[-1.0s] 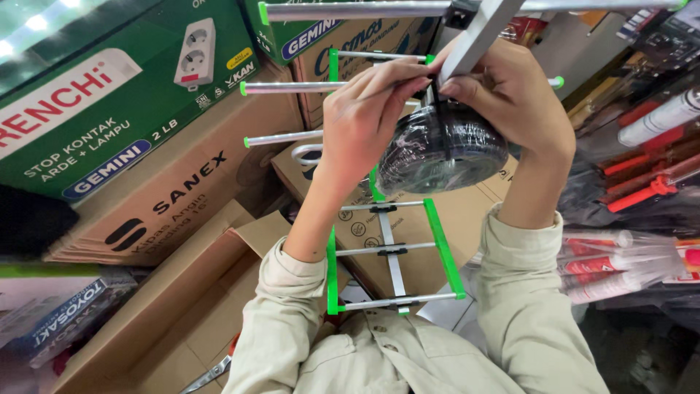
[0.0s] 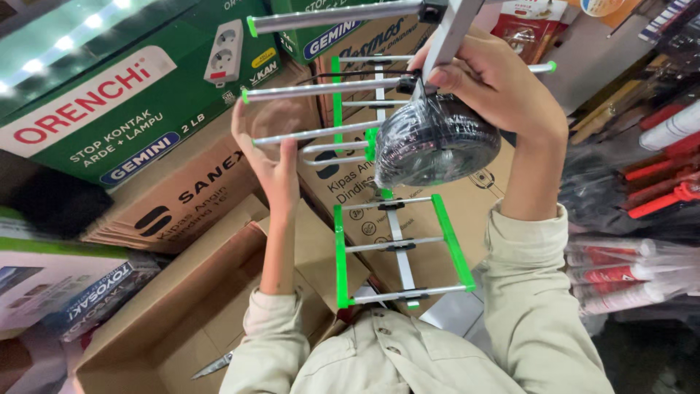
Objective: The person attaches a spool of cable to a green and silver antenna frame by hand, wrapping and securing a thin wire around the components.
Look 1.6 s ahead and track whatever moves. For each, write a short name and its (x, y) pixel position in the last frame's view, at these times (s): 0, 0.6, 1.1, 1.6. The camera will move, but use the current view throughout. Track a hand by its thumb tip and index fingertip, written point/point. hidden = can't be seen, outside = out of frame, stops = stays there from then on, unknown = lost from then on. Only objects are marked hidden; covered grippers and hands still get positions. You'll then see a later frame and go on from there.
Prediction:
thin black tie wire: (377, 73) (374, 95) (376, 65) (378, 55)
left hand: (282, 129)/(225, 104) (284, 121)/(285, 95) (282, 115)/(291, 90) (286, 121)/(297, 99)
right hand: (431, 75)/(423, 62) (432, 87)/(427, 79) (540, 104)/(544, 95) (485, 106)/(489, 94)

